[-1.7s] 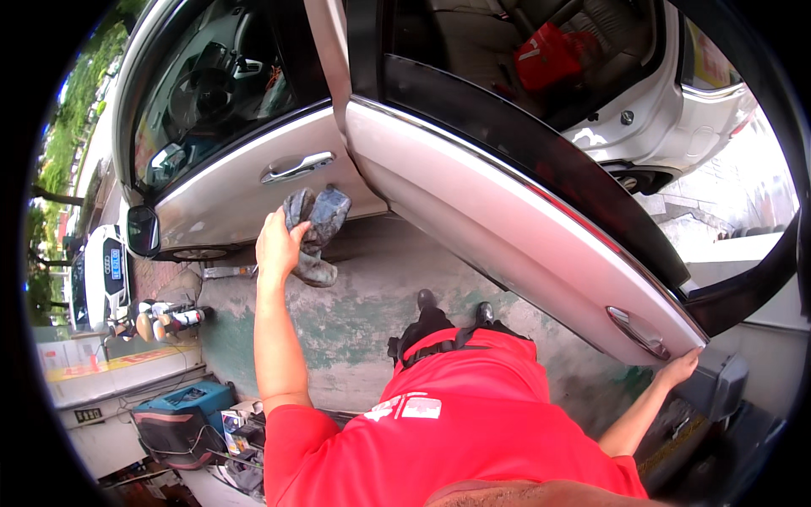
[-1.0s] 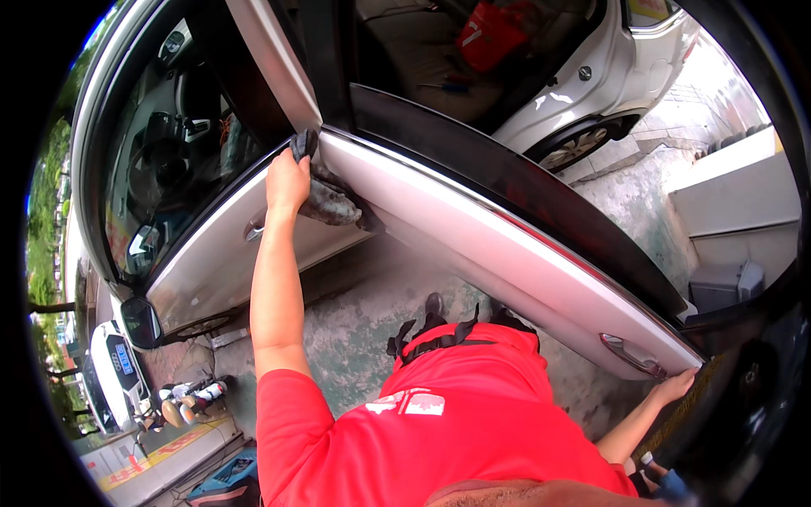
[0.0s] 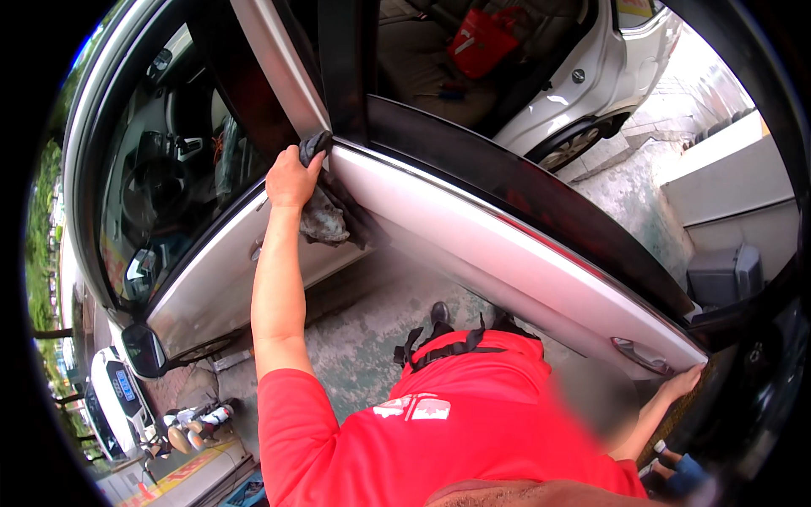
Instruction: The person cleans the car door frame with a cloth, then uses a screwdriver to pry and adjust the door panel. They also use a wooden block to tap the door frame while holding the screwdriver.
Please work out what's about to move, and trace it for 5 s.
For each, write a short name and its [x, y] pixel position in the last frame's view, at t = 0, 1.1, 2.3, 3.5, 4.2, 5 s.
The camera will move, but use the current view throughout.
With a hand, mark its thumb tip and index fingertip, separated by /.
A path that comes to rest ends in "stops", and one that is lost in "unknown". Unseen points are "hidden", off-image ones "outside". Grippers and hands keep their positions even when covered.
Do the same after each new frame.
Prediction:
right hand: [703, 365]/[698, 358] [712, 363]/[708, 354] [717, 343]/[713, 340] [722, 325]/[714, 323] [726, 304]/[719, 302] [727, 296]/[721, 295]

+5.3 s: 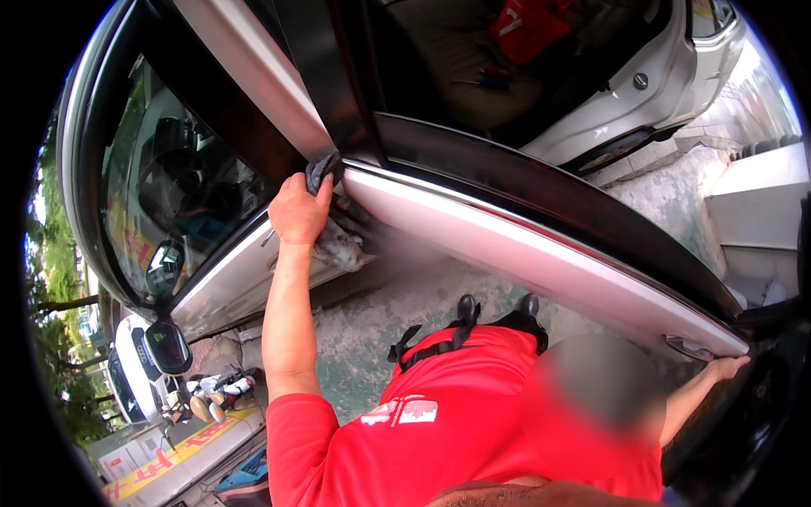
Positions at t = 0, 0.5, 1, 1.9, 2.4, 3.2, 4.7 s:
grey cloth bunched around a screwdriver: [335, 229] [335, 231] [337, 230] [344, 226] [380, 235] [366, 232] [352, 217]
silver rear car door: [539, 251] [537, 251] [537, 252] [567, 259] [583, 252] [578, 255] [545, 240]
left hand: [328, 177]/[306, 187] [326, 177]/[305, 188] [328, 178]/[305, 189] [326, 159]/[301, 164] [321, 167]/[294, 175] [316, 177]/[291, 184] [365, 224]/[334, 217]
right hand: [749, 356]/[741, 346] [751, 351]/[743, 341] [752, 349]/[744, 334] [752, 333]/[741, 319] [749, 332]/[737, 320] [753, 324]/[740, 311] [758, 330]/[750, 309]

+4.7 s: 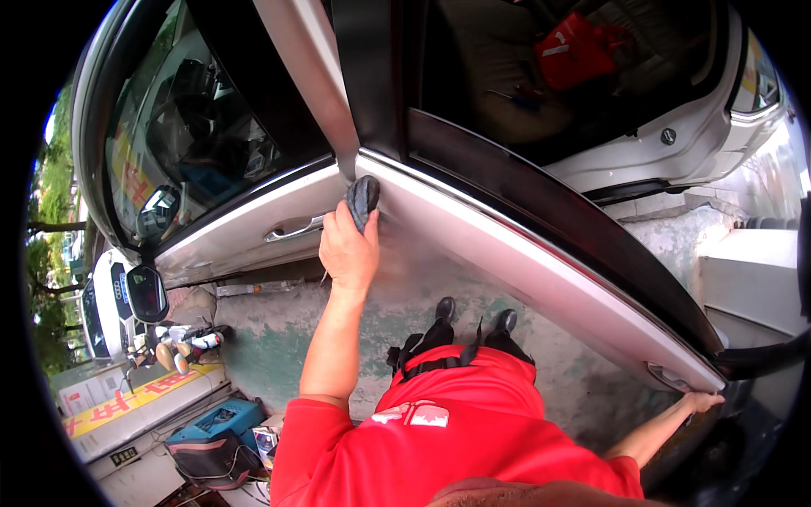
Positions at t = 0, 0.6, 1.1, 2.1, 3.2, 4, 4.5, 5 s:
grey cloth bunched around a screwdriver: [362, 205] [336, 227] [335, 229] [343, 302] [329, 279] [336, 380] [338, 425] [329, 441]
silver rear car door: [539, 264] [549, 273] [548, 270] [537, 267] [542, 272] [554, 341] stops
silver front car door with side mirror: [247, 228] [247, 228] [247, 228] [247, 228] [246, 232] [264, 324] [238, 382] [249, 364]
left hand: [374, 216]/[345, 202] [346, 216]/[320, 160] [344, 210]/[323, 151] [352, 287]/[327, 243] [331, 248]/[318, 226] [335, 380]/[321, 364] [330, 427]/[318, 410] [331, 433]/[314, 416]
right hand: [723, 399]/[719, 377] [721, 402]/[719, 378] [720, 405]/[718, 382] [725, 390]/[721, 379] [721, 393]/[717, 381] [629, 380]/[621, 378] [353, 435]/[350, 418] [332, 455]/[330, 437]

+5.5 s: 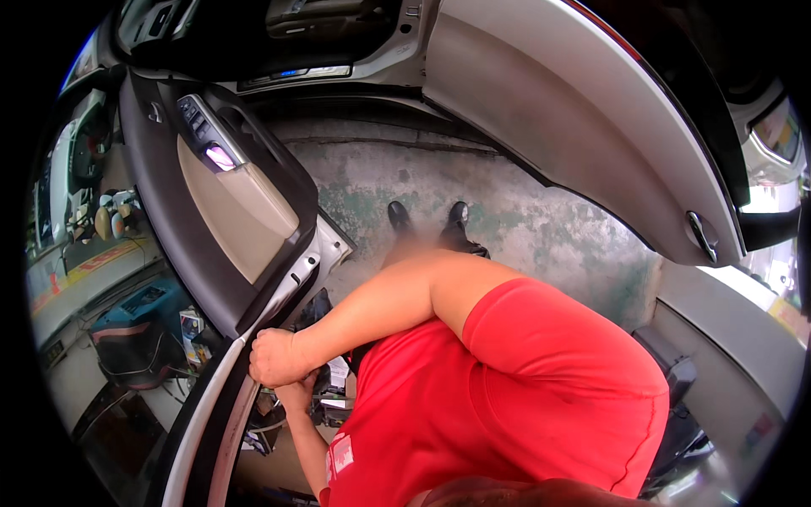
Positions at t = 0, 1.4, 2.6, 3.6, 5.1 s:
grey cloth bunched around a screwdriver: [314, 317] [311, 312] [283, 324] [292, 364] [229, 396]
silver front car door with side mirror: [209, 209] [229, 248] [192, 226] [170, 335] [173, 381]
small metal clip: hidden [419, 157] [352, 123] [297, 312] [215, 405]
left hand: [313, 369]/[289, 356] [280, 335]/[266, 346] [254, 342]/[231, 351] [254, 359]/[257, 356] [208, 387]/[194, 378]
right hand: [269, 378]/[268, 370] [418, 158]/[420, 158] [357, 118]/[353, 118] [299, 315]/[298, 311] [218, 406]/[216, 406]

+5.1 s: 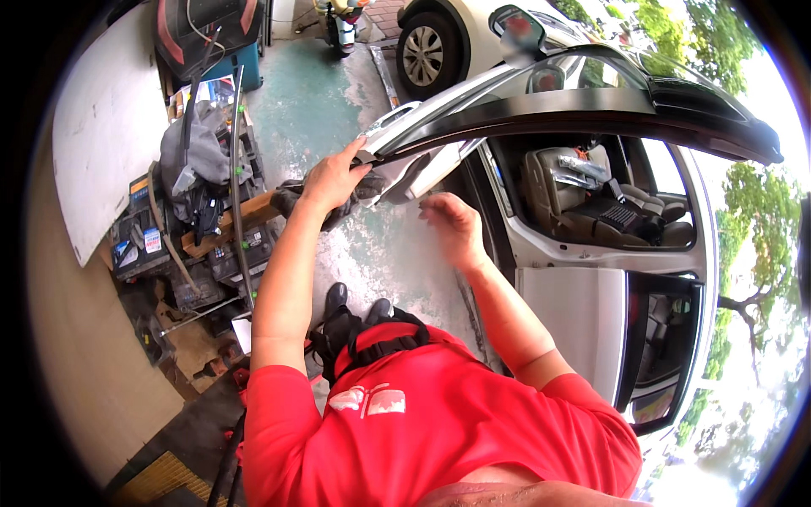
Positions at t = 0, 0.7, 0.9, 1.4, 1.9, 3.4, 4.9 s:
grey cloth bunched around a screwdriver: [336, 203] [407, 268] [421, 270] [444, 280] [456, 285] [448, 283] [540, 249]
silver front car door with side mirror: [437, 127] [526, 187] [533, 199] [551, 218] [568, 220] [570, 218] [561, 96]
small metal clip: [423, 207] [464, 257] [475, 265] [494, 267] [506, 271] hidden hidden
left hand: [368, 168]/[363, 138] [439, 234]/[431, 223] [452, 241]/[443, 229] [474, 258]/[465, 246] [486, 266]/[476, 254] [474, 251]/[463, 239] [552, 246]/[542, 246]
right hand: [428, 214]/[423, 208] [467, 263]/[465, 260] [475, 271]/[474, 266] [492, 271]/[511, 270] [506, 274]/[520, 272] [475, 282]/[473, 278] [529, 295]/[522, 296]

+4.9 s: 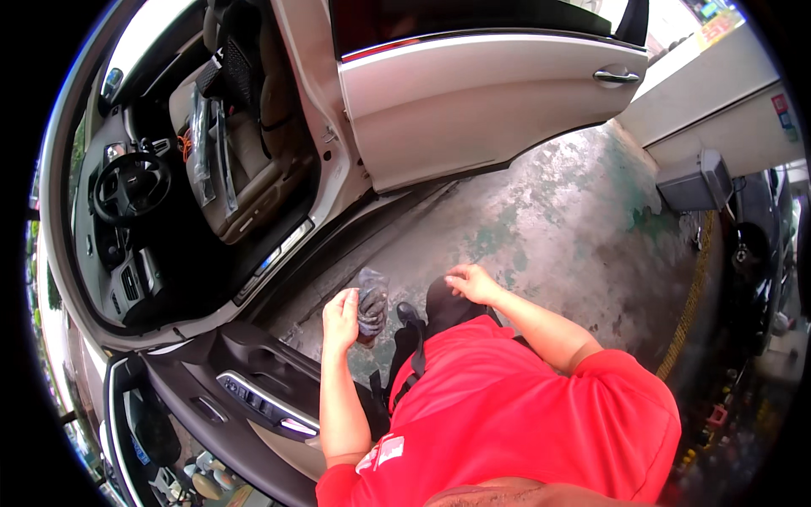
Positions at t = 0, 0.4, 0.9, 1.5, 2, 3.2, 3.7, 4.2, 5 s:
grey cloth bunched around a screwdriver: [370, 304] [378, 225] [328, 161] [313, 136] [310, 131] [351, 152] [449, 168] [547, 191] [653, 106]
silver rear car door: [488, 82] [488, 82] [488, 82] [488, 82] [488, 82] [490, 92] [498, 90] [508, 90] [541, 86]
left hand: [356, 288]/[360, 289] [369, 202]/[371, 194] [323, 136]/[328, 118] [317, 105]/[334, 95] [316, 108]/[332, 91] [354, 78]/[353, 61] [450, 40]/[456, 33] [533, 38]/[535, 37] [571, 49]/[565, 36]
right hand: [441, 280]/[440, 275] [369, 221]/[374, 206] [319, 180]/[334, 152] [289, 157]/[330, 134] [289, 154]/[313, 135] [372, 133]/[393, 124] [458, 152]/[479, 145] [559, 178]/[575, 177] [662, 98]/[661, 93]

